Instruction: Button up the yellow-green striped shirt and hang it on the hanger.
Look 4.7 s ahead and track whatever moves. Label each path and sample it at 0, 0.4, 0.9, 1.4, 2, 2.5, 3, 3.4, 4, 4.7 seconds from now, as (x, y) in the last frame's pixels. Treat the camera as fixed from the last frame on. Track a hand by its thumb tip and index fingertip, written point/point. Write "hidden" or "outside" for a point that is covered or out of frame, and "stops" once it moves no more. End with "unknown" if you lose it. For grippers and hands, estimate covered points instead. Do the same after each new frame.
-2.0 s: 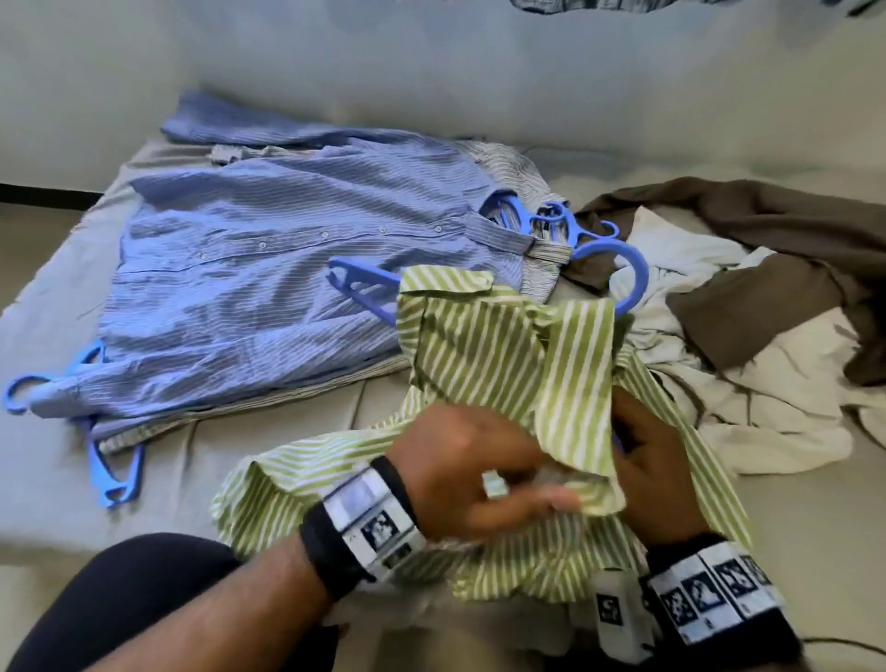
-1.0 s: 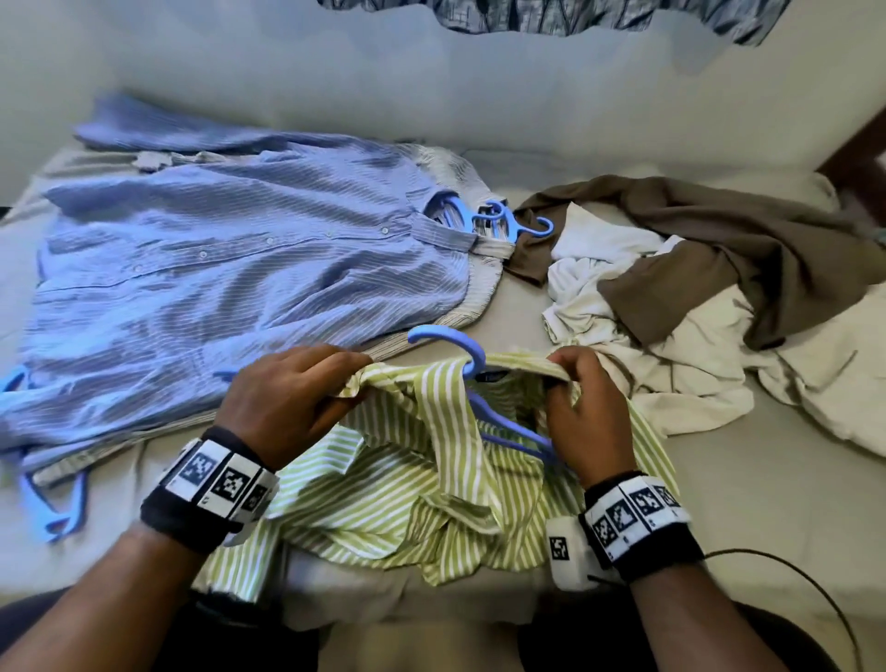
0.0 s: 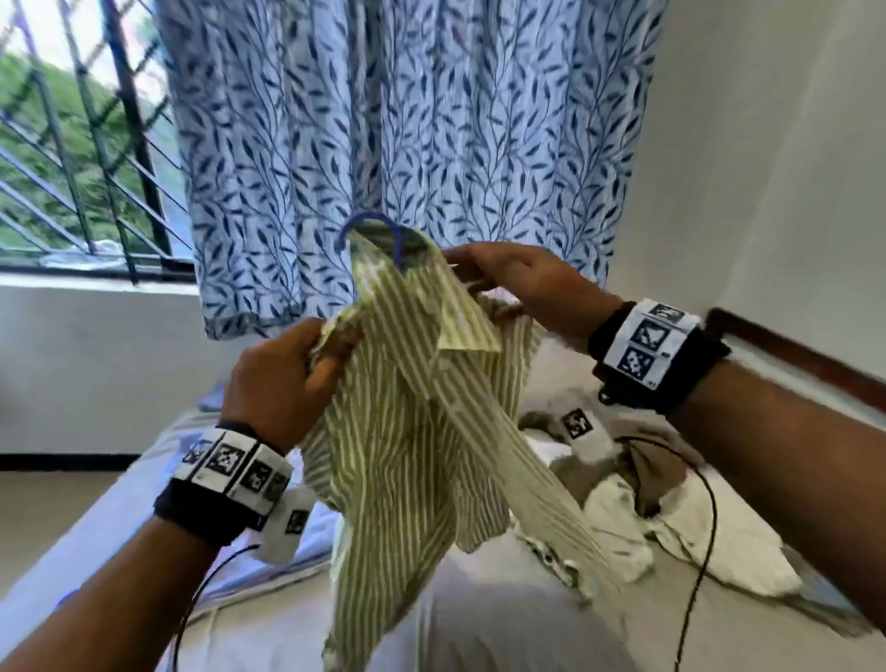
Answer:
yellow-green striped shirt: (422, 436) (429, 431) (421, 517) (437, 553) (431, 599) (436, 590) (432, 589) (434, 581) stops
blue plastic hanger: (397, 256) (428, 210) (463, 320) (463, 416) (466, 470) stops
left hand: (354, 339)/(328, 355) (351, 290)/(332, 302) (304, 369)/(305, 347) (383, 603)/(390, 591) outside (403, 620)/(386, 639) outside (398, 647)/(389, 646) (412, 651)/(416, 622) (414, 647)/(425, 627)
right hand: (475, 251)/(453, 269) (510, 307)/(521, 308) (534, 345)/(532, 354) (498, 425)/(502, 431) (468, 558)/(467, 561) (421, 646)/(428, 655) (420, 663)/(425, 663) (432, 644)/(440, 647) (426, 638)/(433, 646) (427, 634)/(429, 643)

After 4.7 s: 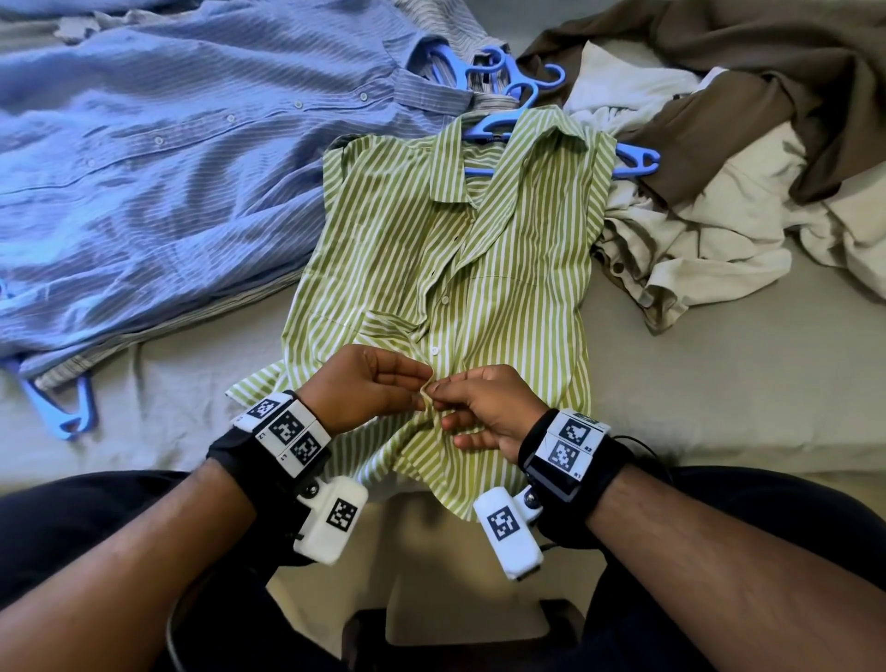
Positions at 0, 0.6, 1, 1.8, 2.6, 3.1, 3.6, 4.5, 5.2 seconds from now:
left hand: (411, 406)/(426, 380) (421, 389)/(423, 369) (424, 377)/(413, 377) (418, 376)/(414, 385) (428, 360)/(409, 376) (429, 379)/(427, 371) (433, 356)/(428, 360) (420, 339)/(418, 348) (414, 344)/(421, 344)
right hand: (430, 390)/(434, 395) (423, 381)/(427, 384) (434, 370)/(431, 373) (434, 365)/(431, 364) (423, 408)/(422, 410) (438, 360)/(442, 357) (439, 353)/(446, 359) (430, 344)/(440, 352) (434, 344)/(444, 351)

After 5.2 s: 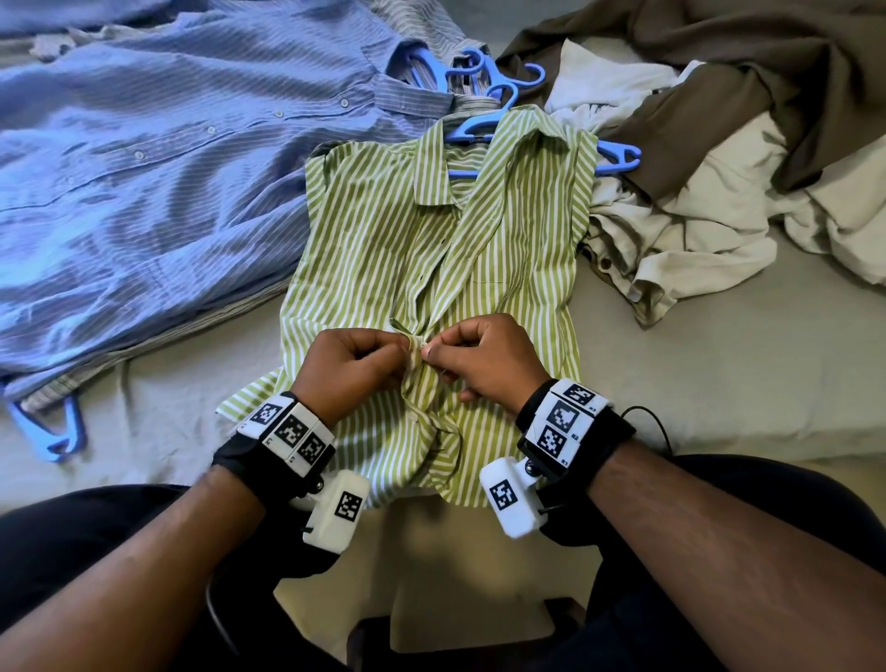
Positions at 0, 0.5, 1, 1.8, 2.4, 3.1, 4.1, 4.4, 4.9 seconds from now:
yellow-green striped shirt: (433, 308) (434, 308) (435, 308) (437, 304) (444, 308) (439, 309) (430, 286) (436, 293) (438, 293)
left hand: (402, 350)/(410, 350) (413, 355)/(413, 355) (422, 355)/(419, 348) (432, 346)/(428, 347) (425, 408)/(398, 383) (400, 377)/(370, 390) (414, 333)/(405, 340) (421, 316)/(416, 319) (421, 325)/(425, 322)
right hand: (422, 349)/(433, 356) (431, 347)/(432, 352) (429, 357)/(430, 346) (449, 335)/(449, 338) (457, 428)/(465, 435) (421, 350)/(426, 334) (423, 326)/(431, 331) (429, 321)/(440, 329) (437, 315)/(444, 326)

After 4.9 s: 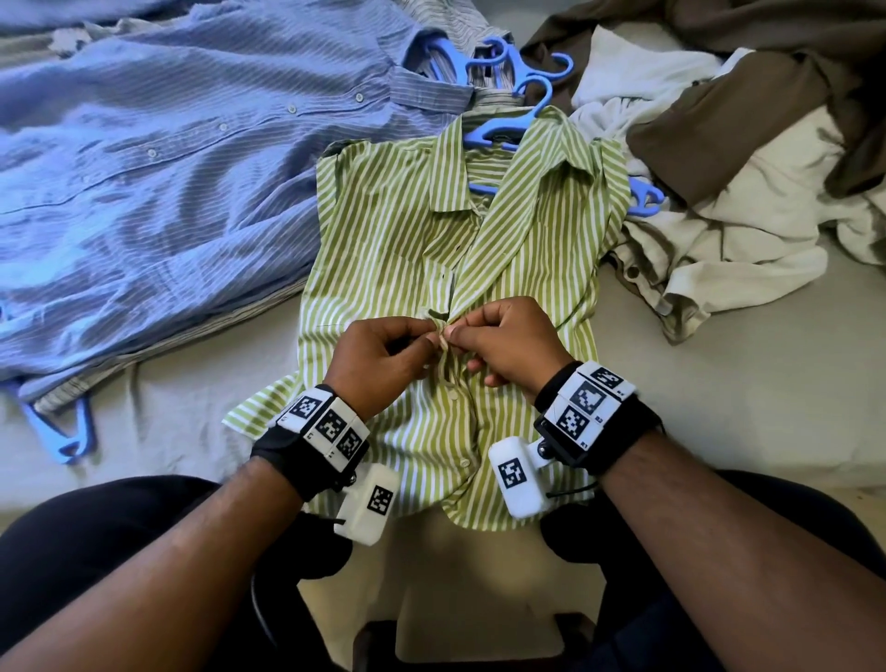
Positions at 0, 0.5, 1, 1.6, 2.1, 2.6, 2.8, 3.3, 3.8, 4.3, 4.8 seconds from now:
yellow-green striped shirt: (450, 305) (445, 301) (447, 298) (454, 317) (450, 327) (448, 326) (444, 321) stops
blue plastic hanger: (501, 130) (501, 130) (501, 130) (499, 122) (476, 208) stops
left hand: (431, 339)/(435, 335) (430, 337)/(425, 339) (428, 334)/(430, 336) (444, 365)/(429, 345) (431, 397)/(416, 352) (410, 375)/(401, 382) (415, 367)/(404, 372) (418, 359)/(413, 360) (414, 358)/(414, 356) (423, 354)/(419, 357) (427, 351)/(429, 360)
right hand: (447, 329)/(455, 340) (431, 335)/(438, 332) (446, 327)/(441, 326) (444, 423)/(445, 418) (458, 378)/(460, 355) (423, 366)/(431, 367) (431, 362)/(443, 372) (425, 360)/(442, 368) (426, 356)/(437, 367) (431, 354)/(435, 357) (442, 350)/(440, 350)

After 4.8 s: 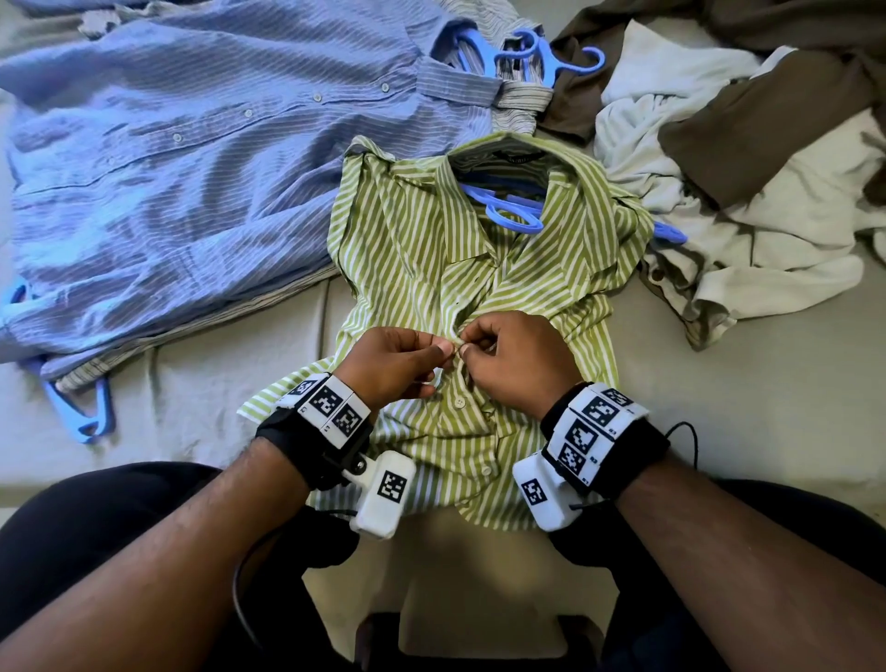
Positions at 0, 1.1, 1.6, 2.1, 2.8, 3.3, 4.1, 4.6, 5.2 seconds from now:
yellow-green striped shirt: (464, 316) (457, 337) (457, 344) (455, 344) (452, 346) (451, 347) (451, 344) (452, 359) (453, 359)
left hand: (446, 347)/(447, 356) (450, 352)/(438, 364) (448, 360)/(429, 372) (452, 358)/(440, 349) (453, 368)/(434, 349) (418, 356)/(408, 334) (426, 324)/(433, 335) (453, 338)/(450, 335) (446, 335)/(450, 325)
right hand: (462, 346)/(460, 346) (466, 338)/(469, 326) (459, 341)/(469, 342) (461, 346)/(469, 335) (448, 335)/(452, 340) (473, 374)/(484, 378) (460, 342)/(477, 351) (453, 337)/(468, 344) (459, 333)/(470, 340)

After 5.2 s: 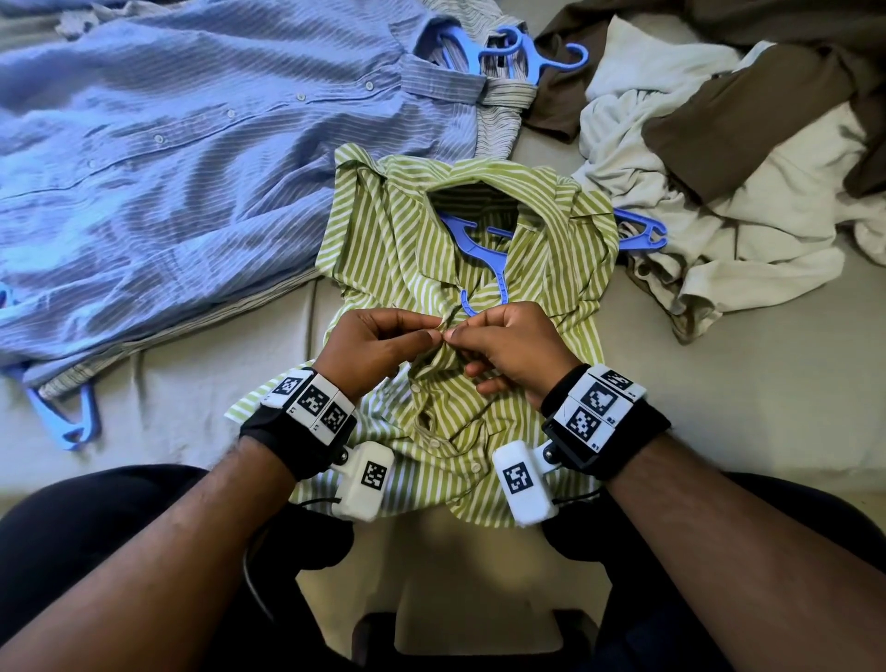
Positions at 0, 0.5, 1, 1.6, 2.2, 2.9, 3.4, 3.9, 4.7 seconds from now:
left hand: (433, 334)/(437, 324) (435, 332)/(432, 321) (439, 335)/(436, 321) (440, 360)/(431, 357) (430, 356)/(403, 346) (416, 322)/(405, 333) (421, 290)/(419, 302) (383, 261)/(383, 265) (425, 289)/(420, 274)
right hand: (446, 331)/(457, 338) (448, 333)/(449, 339) (453, 328)/(454, 330) (460, 379)/(472, 390) (468, 340)/(479, 340) (484, 329)/(478, 330) (469, 300)/(481, 299) (472, 294)/(476, 299) (475, 289)/(476, 293)

